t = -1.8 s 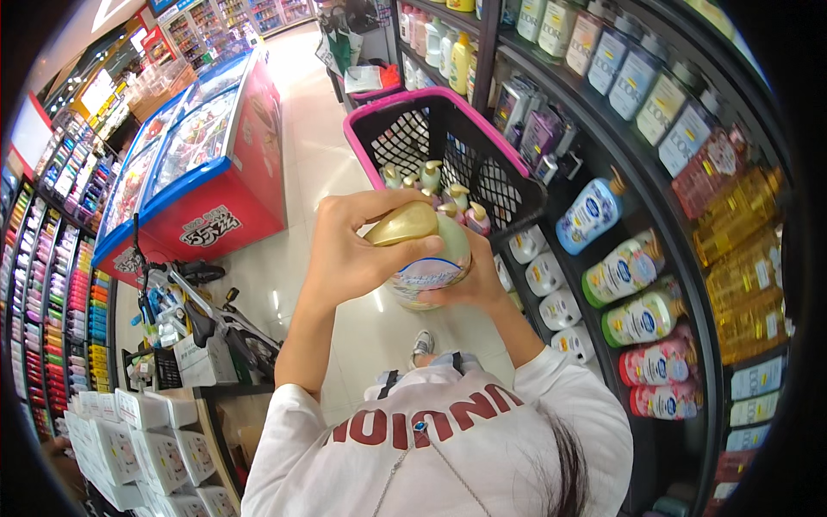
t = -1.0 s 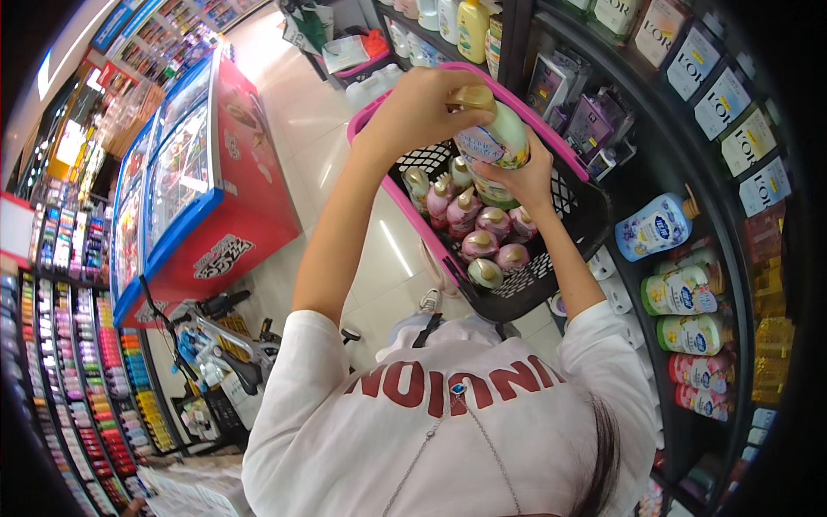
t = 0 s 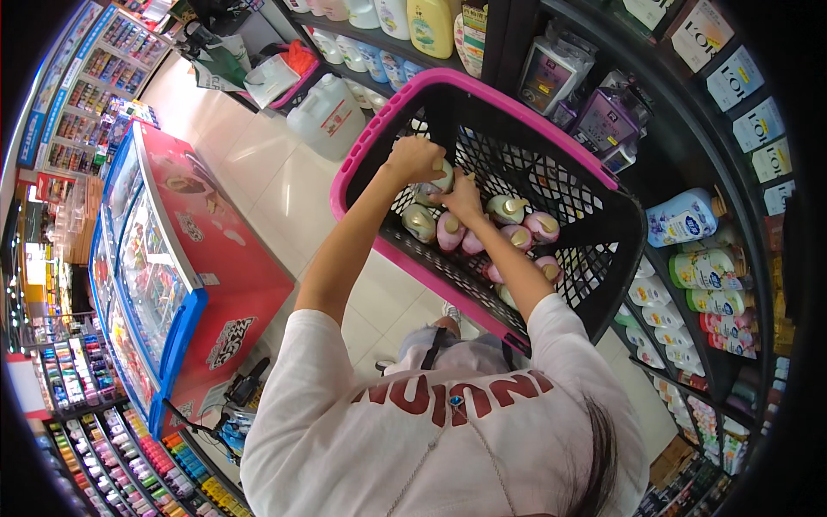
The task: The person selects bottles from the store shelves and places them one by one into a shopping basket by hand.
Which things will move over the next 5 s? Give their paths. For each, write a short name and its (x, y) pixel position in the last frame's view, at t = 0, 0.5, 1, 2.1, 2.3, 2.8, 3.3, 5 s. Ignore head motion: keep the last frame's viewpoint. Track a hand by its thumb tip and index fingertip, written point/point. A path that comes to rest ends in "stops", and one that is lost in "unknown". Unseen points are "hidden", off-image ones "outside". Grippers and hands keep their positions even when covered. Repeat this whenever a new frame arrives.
left hand: (442, 176)/(434, 161) (433, 204)/(433, 185) (419, 211)/(430, 191) (572, 350)/(584, 327) (594, 391)/(605, 373) (617, 418)/(626, 407) (665, 408)/(670, 396) (708, 378)/(709, 366)
right hand: (431, 199)/(447, 174) (438, 217)/(444, 198) (430, 230)/(431, 209) (596, 367)/(601, 349) (608, 402)/(614, 390) (616, 441)/(624, 432) (659, 428)/(666, 420) (740, 311)/(748, 302)

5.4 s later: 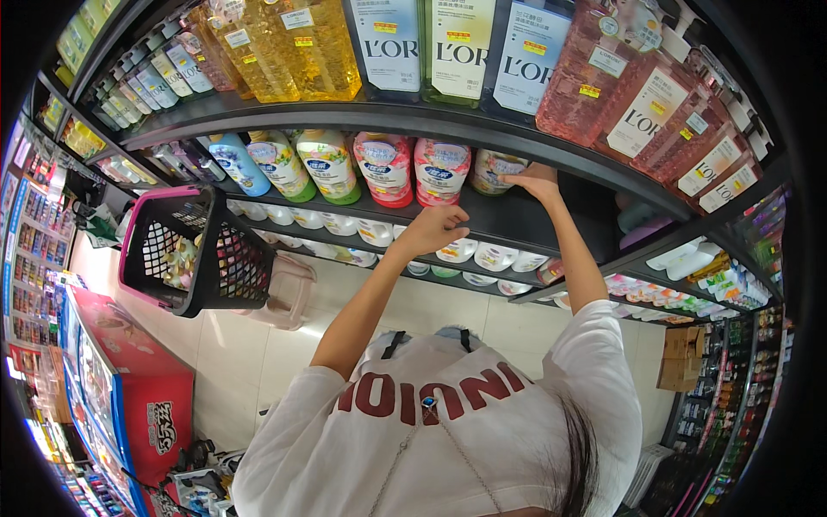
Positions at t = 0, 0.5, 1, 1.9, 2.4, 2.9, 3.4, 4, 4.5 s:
pale green pump bottle with gold cap: (499, 172) (507, 207) (504, 222) (268, 322) (137, 320) (130, 269) (145, 264) (162, 271) (177, 279)
left hand: (465, 234)/(463, 217) (508, 220)/(505, 176) (502, 238)/(499, 209) (275, 333)/(251, 304) (140, 332)/(118, 315) (127, 273)/(118, 263) (139, 262)/(134, 250) (156, 270)/(153, 264) (171, 279)/(168, 273)
right hand: (496, 179)/(512, 151) (500, 229)/(512, 186) (488, 244)/(503, 198) (311, 337)/(281, 292) (177, 315)/(149, 283) (161, 279)/(148, 249) (171, 277)/(164, 250) (183, 288)/(182, 262) (196, 297)/(198, 272)

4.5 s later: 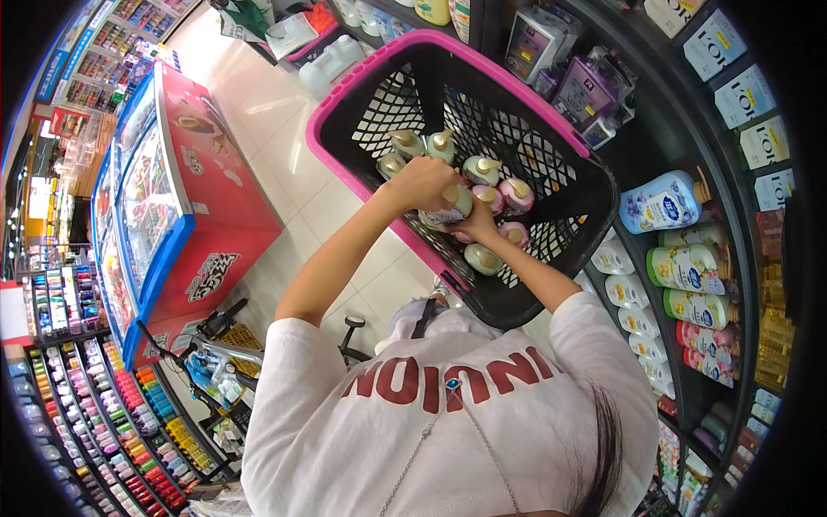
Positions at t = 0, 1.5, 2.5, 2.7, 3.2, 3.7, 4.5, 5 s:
pale green pump bottle with gold cap: (447, 207) (441, 223) (440, 216) stops
left hand: (446, 207)/(443, 192) (429, 218)/(441, 208) (528, 279)/(538, 268) (563, 333)/(575, 321) (600, 403)/(613, 386) (693, 394)/(718, 374) (721, 361)/(730, 348) (711, 385)/(721, 373)
right hand: (441, 232)/(453, 194) (444, 250)/(440, 223) (549, 318)/(554, 300) (572, 364)/(580, 349) (598, 433)/(607, 423) (664, 410)/(672, 401) (707, 354)/(724, 346) (691, 368)/(710, 354)

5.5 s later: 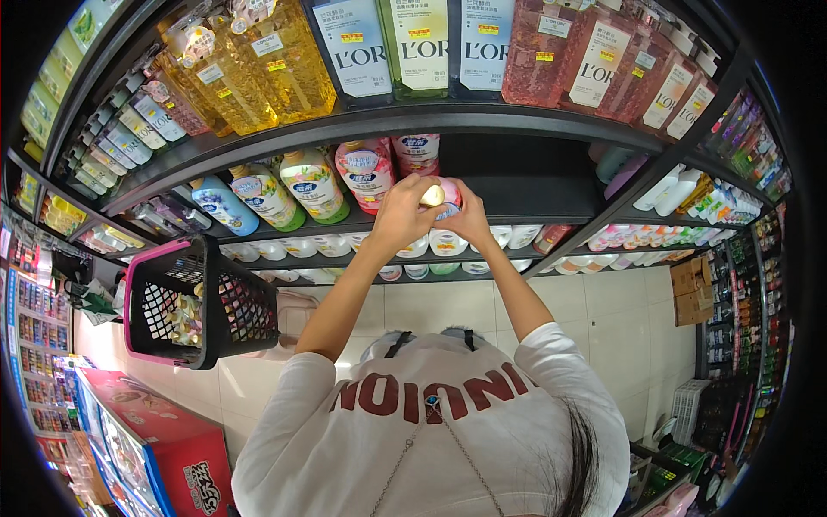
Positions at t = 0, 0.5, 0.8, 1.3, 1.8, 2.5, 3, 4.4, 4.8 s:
pink pump bottle with gold cap: (441, 200) (431, 282) (407, 312) (307, 358) (192, 372) (162, 301) (194, 298) (208, 296) (205, 303)
left hand: (445, 210)/(438, 186) (442, 283)/(433, 257) (409, 318)/(396, 294) (301, 369)/(280, 352) (192, 397)/(167, 381) (153, 309)/(142, 300) (186, 299)/(177, 290) (192, 284)/(188, 282) (187, 297)/(186, 300)
right hand: (429, 223)/(443, 186) (425, 313)/(425, 263) (407, 344)/(394, 296) (327, 382)/(298, 343) (206, 377)/(177, 349) (178, 316)/(159, 291) (207, 308)/(194, 286) (220, 297)/(208, 280) (217, 315)/(200, 282)

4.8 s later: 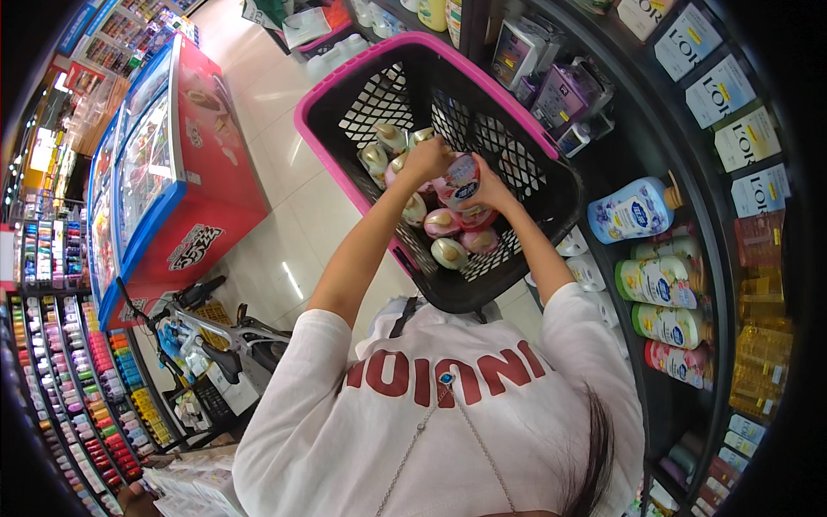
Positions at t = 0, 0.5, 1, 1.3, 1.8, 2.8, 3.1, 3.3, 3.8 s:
pink pump bottle with gold cap: (457, 181) (430, 189) (447, 193) (461, 201) (476, 200) (479, 197) (492, 170) (499, 132) (476, 123)
left hand: (453, 156)/(441, 150) (414, 166)/(405, 170) (437, 176)/(422, 172) (460, 190)/(445, 185) (479, 207)/(464, 195) (478, 200)/(467, 189) (493, 174)/(478, 159) (493, 141)/(489, 118) (463, 125)/(471, 111)
right hand: (460, 211)/(472, 154) (437, 223)/(449, 161) (458, 220)/(455, 168) (473, 223)/(462, 180) (479, 220)/(471, 182) (483, 224)/(473, 185) (485, 200)/(486, 156) (479, 163)/(492, 120) (455, 144)/(478, 113)

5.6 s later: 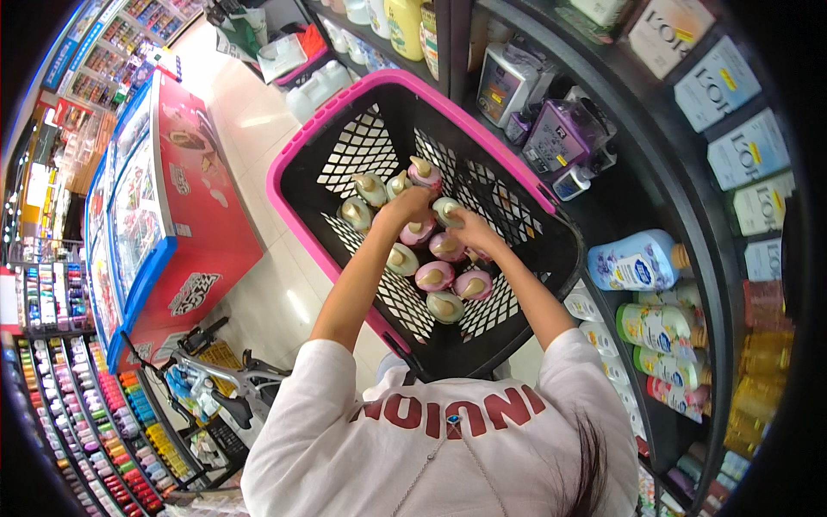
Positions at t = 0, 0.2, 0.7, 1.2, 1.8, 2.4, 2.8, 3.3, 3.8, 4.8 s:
pink pump bottle with gold cap: hidden hidden hidden (692, 406) (692, 406) (692, 406) (692, 406) (687, 388) (689, 402) (654, 453)
left hand: (438, 215)/(438, 201) (446, 252)/(451, 228) (463, 383)/(480, 370) (511, 437)/(527, 428) (568, 453)/(579, 439) (638, 449)/(658, 433) (694, 412)/(704, 397) (712, 381)/(714, 371) (693, 418)/(697, 409) (646, 475)/(661, 468)
right hand: (451, 232)/(454, 212) (464, 268)/(463, 248) (480, 400)/(490, 385) (524, 450)/(534, 439) (579, 474)/(587, 465) (619, 468)/(632, 458) (670, 435)/(672, 423) (675, 418)/(677, 406) (674, 407)/(690, 397) (636, 450)/(664, 434)

